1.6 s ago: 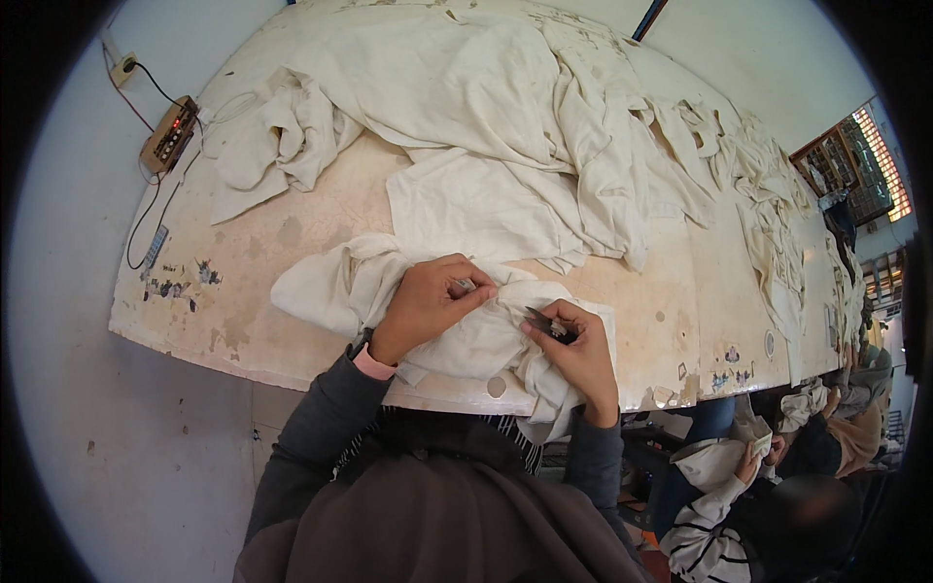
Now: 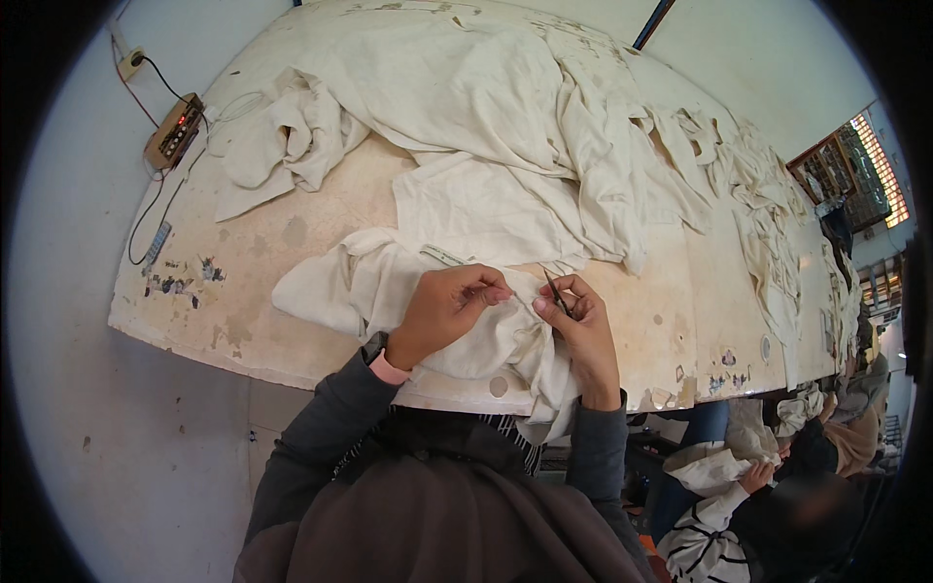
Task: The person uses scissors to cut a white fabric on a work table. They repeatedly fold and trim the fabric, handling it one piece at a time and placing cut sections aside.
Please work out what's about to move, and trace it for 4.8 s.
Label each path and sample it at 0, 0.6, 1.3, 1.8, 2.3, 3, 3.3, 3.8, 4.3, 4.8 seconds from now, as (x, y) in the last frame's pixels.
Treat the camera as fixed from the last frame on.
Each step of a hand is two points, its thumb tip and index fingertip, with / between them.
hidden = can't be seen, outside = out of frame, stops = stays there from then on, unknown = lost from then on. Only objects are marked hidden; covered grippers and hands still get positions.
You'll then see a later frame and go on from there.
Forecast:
white fabric garment: (474, 347) (480, 344) (475, 344) (467, 333) (461, 331) (446, 345) (424, 319) (429, 323) (499, 327) (563, 292)
small black thread snips: (558, 297) (556, 299) (543, 300) (534, 296) (581, 334) (517, 366) (496, 342) (518, 308) (565, 353) (579, 318)
left hand: (500, 302)/(504, 292) (512, 301)/(508, 295) (511, 289)/(503, 281) (491, 272)/(486, 256) (423, 294)/(401, 258) (427, 332)/(402, 294) (406, 317)/(374, 282) (401, 309)/(357, 282) (469, 308)/(442, 279) (545, 295)/(535, 259)
right hand: (534, 303)/(541, 292) (527, 296)/(539, 287) (526, 302)/(552, 284) (518, 312)/(539, 290) (553, 339)/(568, 315) (464, 347)/(464, 324) (434, 342)/(438, 313) (473, 300)/(466, 305) (516, 341)/(531, 327) (556, 319)/(573, 306)

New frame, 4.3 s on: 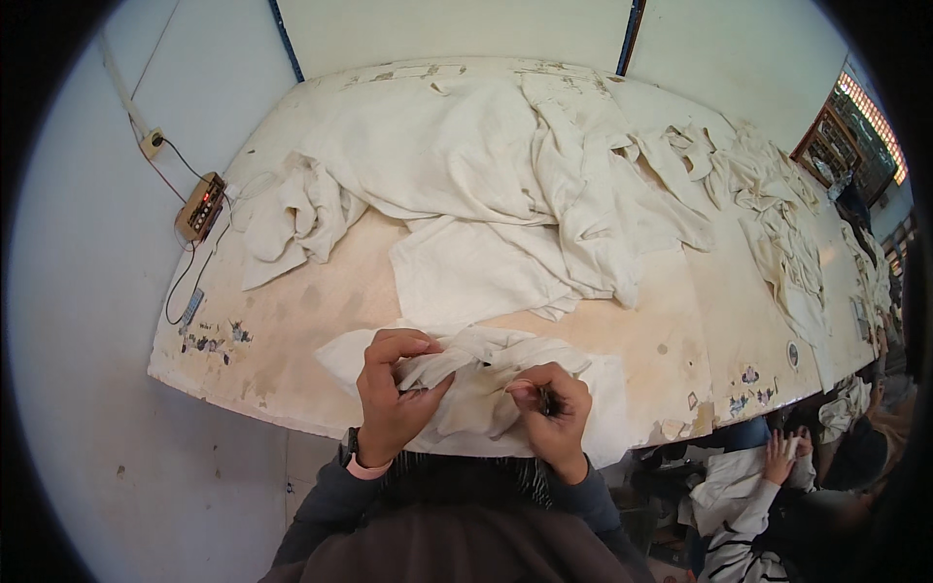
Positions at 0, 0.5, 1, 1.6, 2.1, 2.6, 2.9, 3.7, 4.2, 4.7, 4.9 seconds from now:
white fabric garment: (478, 379) (541, 340) (497, 338) (436, 359) (427, 347) (460, 343) (459, 328) (468, 323) (463, 310) (496, 259) (499, 258)
small black thread snips: (545, 399) (563, 364) (614, 318) (462, 336) (480, 330) (497, 333) (496, 340) (456, 356) (633, 265) (671, 331) (673, 320)
left hand: (454, 364)/(418, 339) (527, 346)/(504, 314) (429, 306)/(385, 281) (400, 342)/(405, 284) (398, 341)/(387, 292) (428, 345)/(411, 287) (421, 324)/(405, 278) (409, 302)/(399, 271) (323, 276)/(315, 232) (400, 366)/(401, 333) (405, 358)/(404, 328)
right hand: (496, 391)/(509, 377) (538, 367)/(556, 353) (601, 331)/(602, 294) (446, 341)/(430, 307) (450, 337)/(464, 312) (468, 339)/(491, 324) (460, 353)/(474, 329) (469, 366)/(468, 344) (628, 276)/(639, 239) (671, 335)/(681, 314) (658, 319)/(664, 309)

